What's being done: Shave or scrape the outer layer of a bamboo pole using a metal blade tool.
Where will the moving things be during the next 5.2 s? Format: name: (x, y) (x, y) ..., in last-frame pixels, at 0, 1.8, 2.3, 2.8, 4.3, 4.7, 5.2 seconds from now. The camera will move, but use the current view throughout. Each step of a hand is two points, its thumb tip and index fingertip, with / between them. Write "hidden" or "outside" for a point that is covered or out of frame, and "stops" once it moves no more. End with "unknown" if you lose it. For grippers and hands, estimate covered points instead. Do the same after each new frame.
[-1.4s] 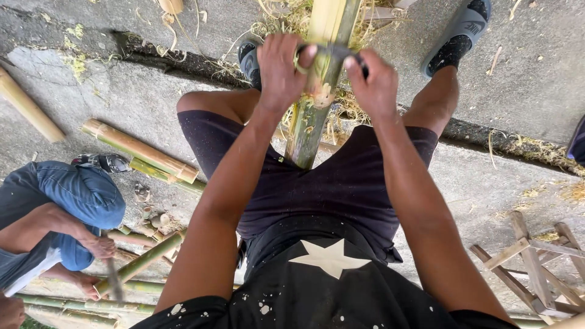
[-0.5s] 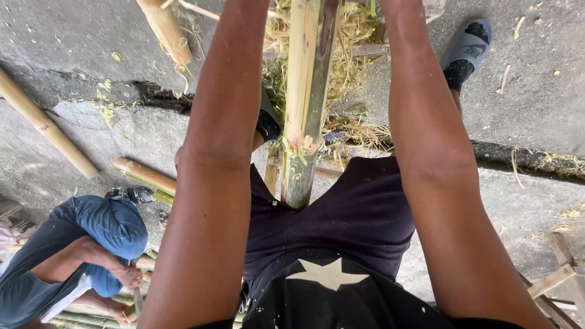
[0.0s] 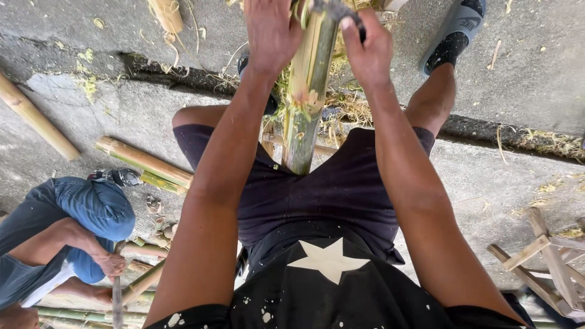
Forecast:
curved metal scraper blade: (333, 8) (322, 54) (340, 23) (338, 30) (345, 49) (329, 124) outside
left hand: (295, 13)/(296, 11) (301, 54)/(296, 50) unknown
right hand: (347, 20)/(349, 33) (335, 67)/(340, 76) (349, 36)/(353, 45) (353, 41)/(359, 50) (360, 61)/(371, 69) (342, 127)/(353, 127) outside/(380, 2)

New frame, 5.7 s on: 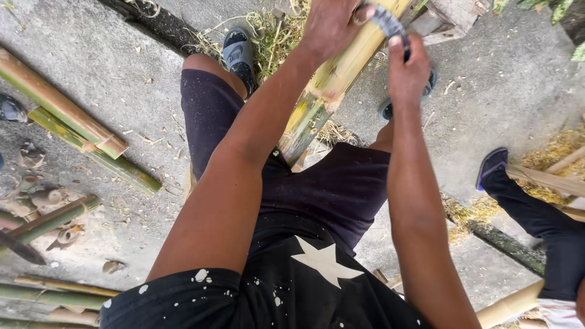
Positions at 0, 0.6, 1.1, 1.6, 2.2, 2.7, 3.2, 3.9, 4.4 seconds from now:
curved metal scraper blade: (387, 21) (342, 129) (354, 99) (350, 125) (353, 102) (347, 114) (348, 131) (344, 120) (348, 109)
left hand: (369, 19)/(357, 14) (328, 124)/(318, 117) (335, 106)/(328, 102) (337, 108)/(329, 104) (338, 102)/(334, 97) (338, 107)/(329, 101) (339, 111)/(331, 104) (336, 107)/(329, 100) (334, 96)/(327, 89)
right hand: (395, 40)/(396, 50) (348, 138)/(354, 140) (358, 124)/(364, 124) (359, 126)/(363, 126) (359, 125)/(361, 124) (356, 125)/(357, 130) (355, 132)/(358, 131) (352, 129)/(352, 131) (352, 121)/(352, 121)

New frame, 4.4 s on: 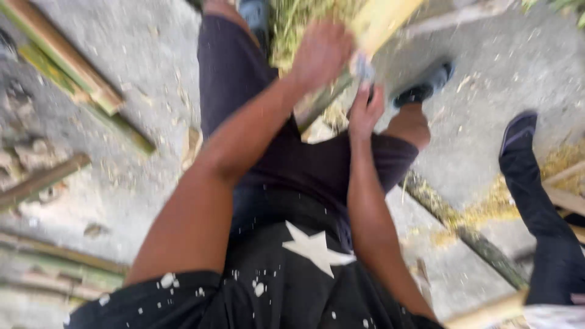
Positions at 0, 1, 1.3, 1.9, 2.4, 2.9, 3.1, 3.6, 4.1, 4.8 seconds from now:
curved metal scraper blade: (364, 68) (358, 63) (358, 73) (353, 77) (353, 78) (359, 56) (355, 80) (363, 48) (358, 54) (363, 51)
left hand: (352, 50)/(345, 42) (352, 57)/(343, 46) (350, 67)/(341, 56) (344, 68)/(336, 59) (346, 57)/(335, 50) (345, 59)/(337, 53) (346, 54)/(337, 47) (348, 51)/(338, 43) (344, 52)/(332, 41) (345, 55)/(334, 45)
right hand: (365, 82)/(364, 84) (363, 81)/(360, 90) (363, 90)/(359, 97) (360, 91)/(362, 99) (360, 83)/(365, 84) (362, 82)/(366, 83) (360, 84)/(364, 84) (366, 74)/(368, 80) stops

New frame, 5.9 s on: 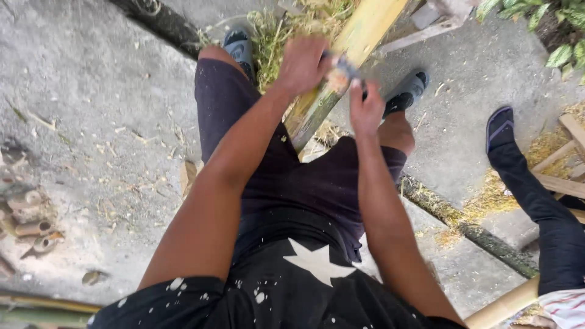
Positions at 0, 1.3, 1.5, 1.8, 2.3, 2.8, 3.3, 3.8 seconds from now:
curved metal scraper blade: (345, 67) (337, 76) (357, 42) (365, 32) (345, 75) (373, 35) (351, 72) (348, 79)
left hand: (336, 64)/(325, 57) (332, 63)/(322, 53) (348, 37)/(338, 26) (358, 25)/(350, 11) (338, 70)/(329, 60) (366, 31)/(357, 22) (345, 67)/(337, 60) (339, 72)/(331, 66)
right hand: (355, 86)/(360, 87) (349, 82)/(350, 86) (363, 59)/(364, 62) (371, 47)/(368, 52) (349, 84)/(348, 90) (374, 50)/(372, 53) (353, 81)/(353, 86) (351, 83)/(350, 87)

